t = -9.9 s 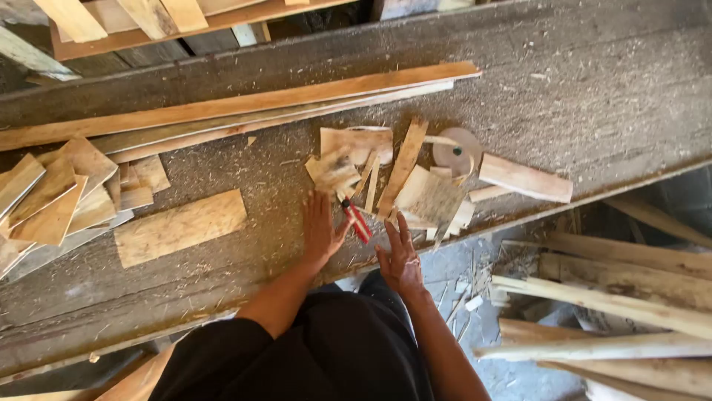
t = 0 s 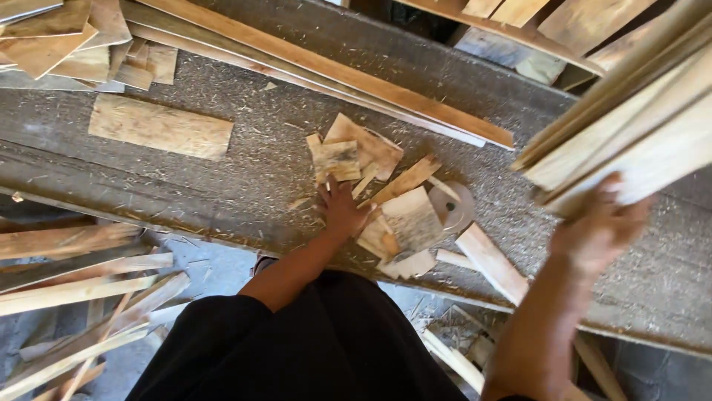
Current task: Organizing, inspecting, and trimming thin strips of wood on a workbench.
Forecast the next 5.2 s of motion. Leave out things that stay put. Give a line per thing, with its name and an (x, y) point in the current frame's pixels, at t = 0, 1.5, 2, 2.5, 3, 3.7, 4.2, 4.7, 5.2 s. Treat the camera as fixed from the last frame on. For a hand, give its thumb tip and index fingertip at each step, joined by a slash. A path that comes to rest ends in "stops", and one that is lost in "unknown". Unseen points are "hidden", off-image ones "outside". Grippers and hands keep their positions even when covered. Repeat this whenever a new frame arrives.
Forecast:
wide speckled yellow veneer sheet: (160, 127) (160, 127) (160, 127) (160, 127) (160, 127) (160, 127) (160, 127) (160, 127) (202, 111)
bundle of thin wood strips: (629, 117) (419, 149) stops
long whitish strip with gray-stained back: hidden (405, 166) (404, 160) (390, 167) (373, 168) (245, 161) (253, 165) (228, 165) (224, 152)
left hand: (374, 209)/(351, 187) (277, 183)/(271, 178) (223, 176)/(215, 173) (191, 169)/(185, 165) (162, 134)/(132, 114) (161, 135)/(156, 130) (205, 172)/(202, 162) (157, 144)/(152, 129) (166, 128)/(156, 116)
right hand: (587, 188)/(600, 168) (356, 182)/(355, 172) (394, 163)/(391, 142) (378, 178)/(373, 156) (373, 178)/(364, 167) (251, 173)/(249, 151) (289, 187)/(287, 161) (258, 176)/(264, 150) (273, 133)/(283, 119)

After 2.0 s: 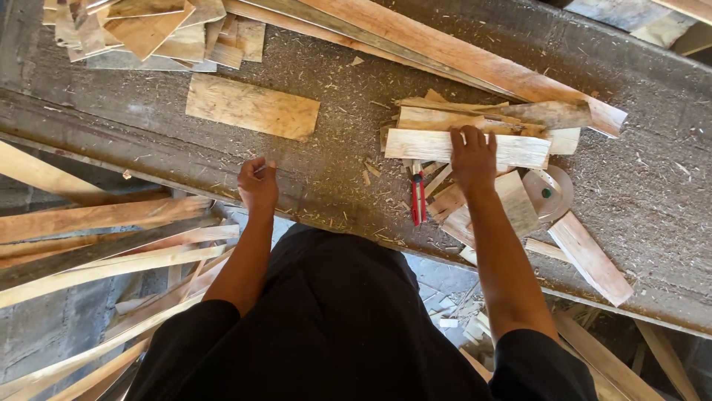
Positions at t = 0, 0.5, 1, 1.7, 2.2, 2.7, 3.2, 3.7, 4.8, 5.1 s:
wide speckled yellow veneer sheet: (253, 107) (253, 107) (253, 107) (253, 107) (253, 107) (253, 107) (257, 97) (313, 72) (420, 162) (362, 141)
long whitish strip with gray-stained back: (467, 148) (452, 156) (436, 160) (300, 153) (307, 156) (283, 157) (279, 145) (279, 145) (300, 147) (289, 157)
left hand: (273, 163)/(264, 160) (241, 156)/(235, 151) (210, 119)/(179, 99) (208, 119)/(203, 114) (253, 158)/(250, 147) (205, 129)/(199, 113) (212, 110)/(201, 97) (239, 128)/(233, 110) (263, 119)/(272, 119) (252, 148)/(255, 142)
right hand: (455, 150)/(454, 127) (435, 165)/(431, 141) (433, 168)/(423, 155) (302, 161)/(300, 138) (339, 174)/(337, 146) (308, 163)/(314, 135) (322, 116)/(333, 99) (371, 115)/(382, 109) (455, 235)/(464, 227) (396, 198)/(407, 192)

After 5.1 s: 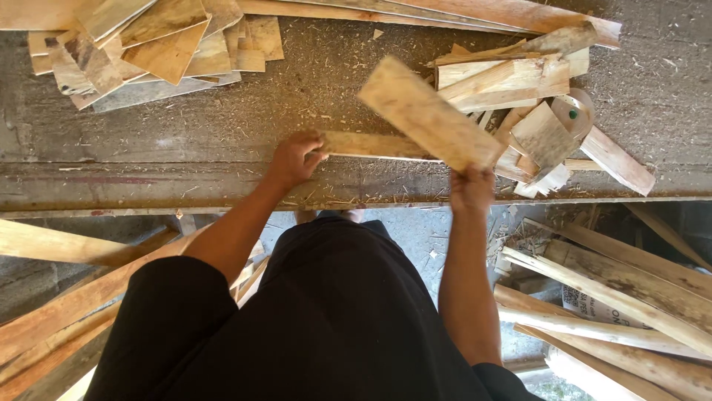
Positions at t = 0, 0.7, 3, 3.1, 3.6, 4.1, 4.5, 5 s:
wide speckled yellow veneer sheet: (429, 116) (357, 116) (357, 116) (357, 116) (357, 116) (357, 116) (370, 112) (367, 111)
long whitish strip with gray-stained back: (389, 146) (346, 180) hidden hidden hidden hidden hidden hidden
short pale wood strip: hidden hidden hidden hidden (504, 81) (513, 75) (515, 139) (392, 176)
left hand: (322, 151)/(322, 145) (275, 164)/(269, 154) (318, 195)/(289, 156) (318, 193)/(290, 155) (316, 190)/(288, 151) (326, 139)/(298, 114) (339, 112)/(308, 76) (307, 87)/(303, 85)
right hand: (471, 163)/(479, 155) (413, 180)/(419, 165) unknown

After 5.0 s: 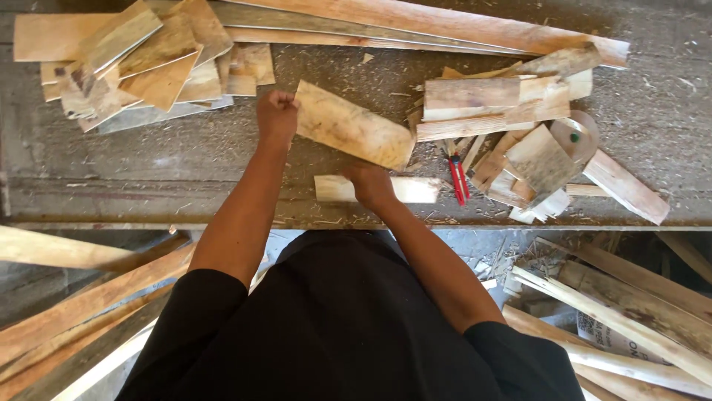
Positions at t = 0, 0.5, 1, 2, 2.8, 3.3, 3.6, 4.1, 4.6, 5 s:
wide speckled yellow veneer sheet: (354, 125) (313, 114) (354, 174) (356, 183) (351, 183) (304, 155) (314, 158) (343, 170) stops
short pale wood strip: (377, 189) (362, 174) (358, 169) (351, 160) (355, 170) (358, 175) (404, 120) (562, 163) stops
left hand: (296, 101)/(293, 99) (244, 125)/(239, 121) (293, 180)/(290, 179) (298, 189)/(296, 180) (288, 184)/(287, 179) (241, 183)/(237, 180) (254, 184)/(251, 181) (280, 182)/(276, 178) stops
right hand: (353, 176)/(342, 170) (400, 177)/(408, 159) (427, 179)/(421, 171) (415, 186)/(421, 182) (416, 189)/(417, 185) (391, 184)/(385, 157) (429, 172)/(450, 146) (521, 147)/(548, 127) (528, 122)/(531, 73) (537, 133)/(548, 79)

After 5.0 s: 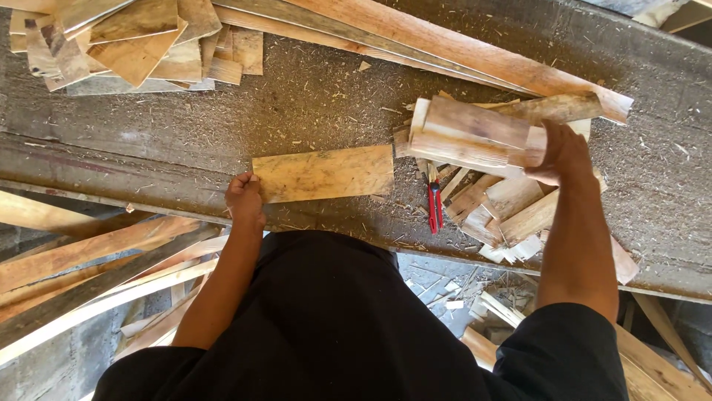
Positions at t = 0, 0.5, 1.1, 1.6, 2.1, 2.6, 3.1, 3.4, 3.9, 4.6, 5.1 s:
wide speckled yellow veneer sheet: (324, 174) (326, 174) (300, 188) (278, 204) (291, 167) (291, 141) (281, 147) (260, 140) (258, 148) (389, 168) (403, 165)
wide veneer strip with dark brown end: (478, 128) (516, 122) (340, 136) (288, 140) (288, 140) (288, 140) (249, 142) (193, 159) (193, 159) (243, 136) (218, 159)
broad pale veneer sheet: hidden (419, 128) (419, 128) (388, 145) (398, 151) (326, 164) stops
narrow pinkish wood strips: (476, 154) (485, 127) (498, 87) stops
left hand: (256, 177)/(253, 172) (259, 171)/(257, 167) (227, 169)/(228, 166) (207, 180)/(208, 175) (217, 155)/(217, 151) (221, 120)/(221, 115) (213, 125)/(206, 121) (182, 122)/(178, 120) (206, 91)/(203, 88) (263, 136)/(277, 106) (250, 133)/(253, 131)
right hand: (524, 173)/(545, 120) (556, 169)/(557, 163) (397, 145)/(391, 134) (404, 163)/(440, 153) (456, 164)/(463, 164) (383, 179)/(387, 173) (360, 177)/(364, 172) (359, 179)/(361, 165) (315, 196)/(322, 177) (401, 220)/(400, 212) (408, 221)/(407, 212)

